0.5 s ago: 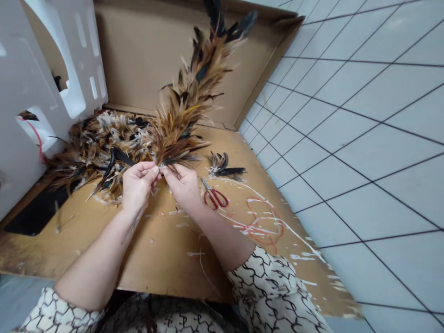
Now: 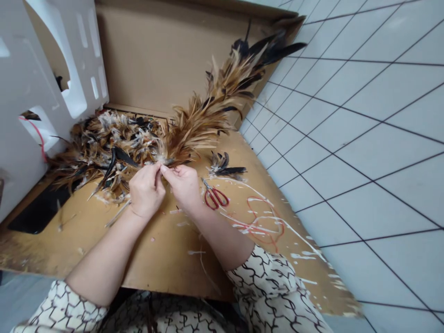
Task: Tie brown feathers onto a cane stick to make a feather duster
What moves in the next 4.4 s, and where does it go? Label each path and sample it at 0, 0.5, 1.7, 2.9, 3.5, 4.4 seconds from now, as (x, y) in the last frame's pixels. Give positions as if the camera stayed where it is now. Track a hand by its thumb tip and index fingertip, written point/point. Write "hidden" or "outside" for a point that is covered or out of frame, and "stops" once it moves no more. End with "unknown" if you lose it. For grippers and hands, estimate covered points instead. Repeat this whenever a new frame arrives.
brown and black feather duster on a cane stick: (208, 109) (210, 110) (205, 114) (195, 95) (181, 98) (178, 106)
red string: hidden hidden hidden (200, 168) (199, 157) (193, 175)
left hand: (158, 170)/(163, 166) (165, 171)/(168, 165) (160, 173)/(162, 172) (172, 169)/(170, 168) (165, 165)/(162, 166) (163, 170)/(159, 170)
right hand: (158, 163)/(164, 176) (166, 162)/(176, 177) (161, 167)/(170, 179) (165, 166)/(168, 174) (169, 168)/(168, 171) (215, 167)/(216, 168)

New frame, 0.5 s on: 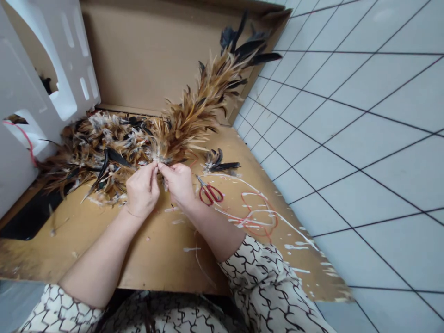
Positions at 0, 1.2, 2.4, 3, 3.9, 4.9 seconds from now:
brown and black feather duster on a cane stick: (198, 106) (194, 111) (182, 92) (168, 96) (166, 104) (169, 106)
red string: hidden hidden (191, 165) (190, 154) (185, 172) (185, 172)
small brown feather: hidden hidden hidden (208, 156) (209, 157) (158, 159)
left hand: (157, 170)/(160, 164) (152, 172)/(154, 171) (163, 167)/(161, 166) (156, 164)/(153, 164) (155, 168)/(151, 169) (156, 169)/(152, 170)
right hand: (157, 160)/(168, 175) (153, 166)/(162, 177) (156, 164)/(159, 173) (160, 167)/(160, 170) (209, 163)/(210, 164) (153, 168)/(160, 172)

